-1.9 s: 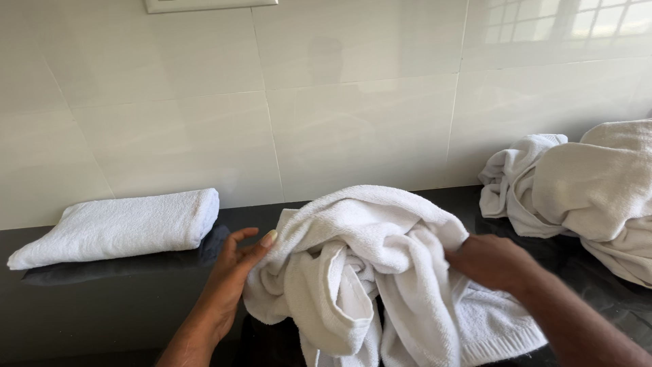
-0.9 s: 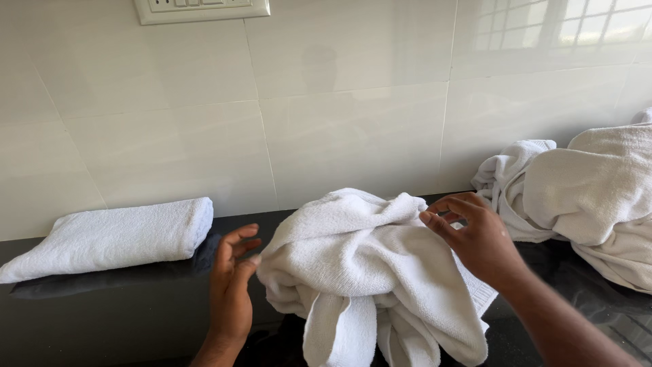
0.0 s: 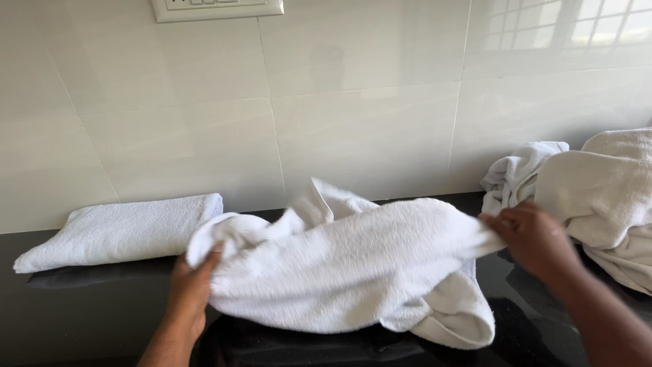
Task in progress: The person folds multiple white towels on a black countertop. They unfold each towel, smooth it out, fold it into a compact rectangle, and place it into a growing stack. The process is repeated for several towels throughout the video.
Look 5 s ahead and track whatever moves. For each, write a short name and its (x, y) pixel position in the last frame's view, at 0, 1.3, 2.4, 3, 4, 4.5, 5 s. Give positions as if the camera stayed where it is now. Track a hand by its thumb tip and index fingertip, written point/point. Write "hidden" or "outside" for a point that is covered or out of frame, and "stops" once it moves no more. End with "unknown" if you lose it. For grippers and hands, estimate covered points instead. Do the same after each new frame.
white towel: (351, 265) (401, 266) (379, 266) (385, 257) (379, 269) (373, 264) (384, 266)
left hand: (218, 246)/(206, 248) (339, 294)/(312, 264) (350, 333)/(310, 251) (351, 292)/(333, 251) (338, 330)/(306, 230) (321, 319)/(294, 253) (347, 313)/(317, 261)
right hand: (486, 218)/(495, 225) (448, 251)/(451, 237) (425, 288)/(442, 230) (444, 234)/(448, 204) (426, 264)/(423, 235) (438, 273)/(438, 229) (418, 268)/(417, 240)

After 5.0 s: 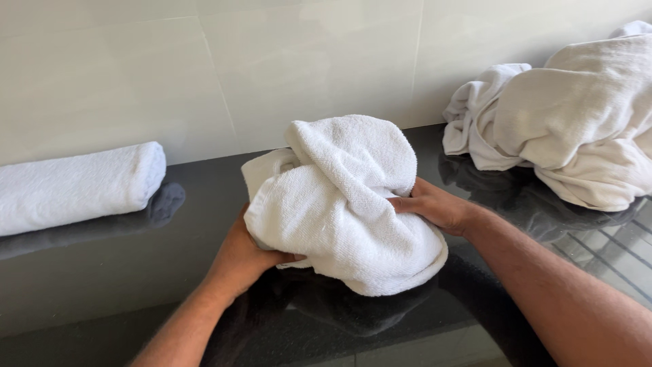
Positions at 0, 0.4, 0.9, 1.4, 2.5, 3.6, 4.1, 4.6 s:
white towel: (346, 204) (404, 182) outside outside (551, 153) stops
white towel: (73, 188) (73, 188) (73, 188) (73, 188) (73, 188) (24, 186) (181, 185) (308, 171)
left hand: (308, 255)/(275, 204) (379, 234)/(322, 175) outside/(559, 96) outside (264, 216)/(248, 193) (46, 211)/(27, 210) (78, 225)/(36, 216) (240, 212)/(209, 189)
right hand: (383, 204)/(384, 177) (437, 153)/(424, 148) outside outside (432, 185)/(436, 168) (113, 194)/(135, 171) (273, 187)/(285, 160) (385, 177)/(412, 161)

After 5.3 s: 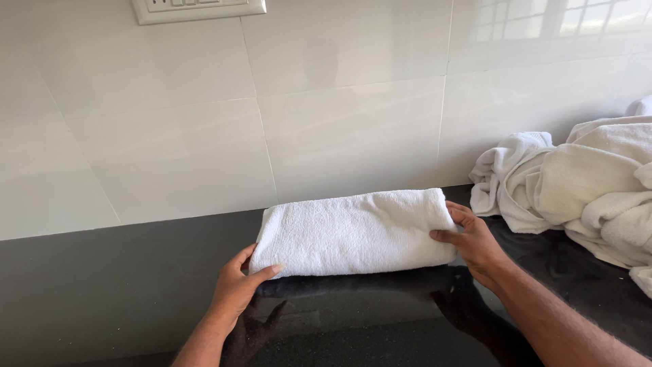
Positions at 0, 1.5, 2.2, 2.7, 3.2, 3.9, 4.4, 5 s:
white towel: (354, 234) (348, 231) (344, 264) (325, 292) (324, 281) (362, 272) (332, 270) (320, 267)
left hand: (278, 270)/(258, 249) (271, 261)/(262, 246) (256, 255)/(223, 245) (290, 300)/(253, 258) (234, 256)/(234, 227) (334, 293)/(343, 259) (178, 231)/(170, 227) (136, 266)/(145, 250)
right hand: (433, 236)/(431, 215) (441, 221)/(445, 206) (440, 222)/(435, 216) (422, 241)/(406, 246) (375, 297)/(364, 315) (375, 266)/(392, 256) (398, 263)/(412, 254) (413, 260)/(422, 245)

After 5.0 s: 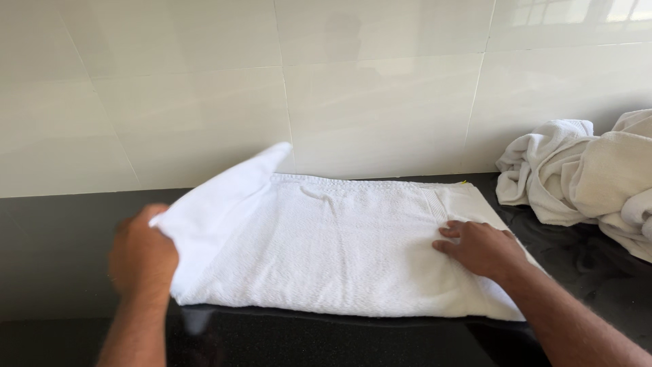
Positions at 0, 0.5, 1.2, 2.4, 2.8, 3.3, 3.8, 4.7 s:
white towel: (341, 247) (355, 247) (350, 250) (344, 258) (342, 258) (339, 256) (339, 257) (357, 257)
left hand: (156, 231)/(165, 216) (187, 255)/(166, 262) (311, 258)/(306, 217) (345, 260)/(340, 283) (345, 272)/(343, 291) (367, 332)/(338, 328) (362, 366)/(347, 331) (214, 238)/(207, 238)
right hand: (435, 247)/(445, 233) (428, 248)/(431, 240) (423, 233)/(418, 232) (419, 253)/(404, 266) (416, 324)/(378, 274) (395, 292)/(393, 288) (405, 255)/(400, 249) (493, 204)/(499, 190)

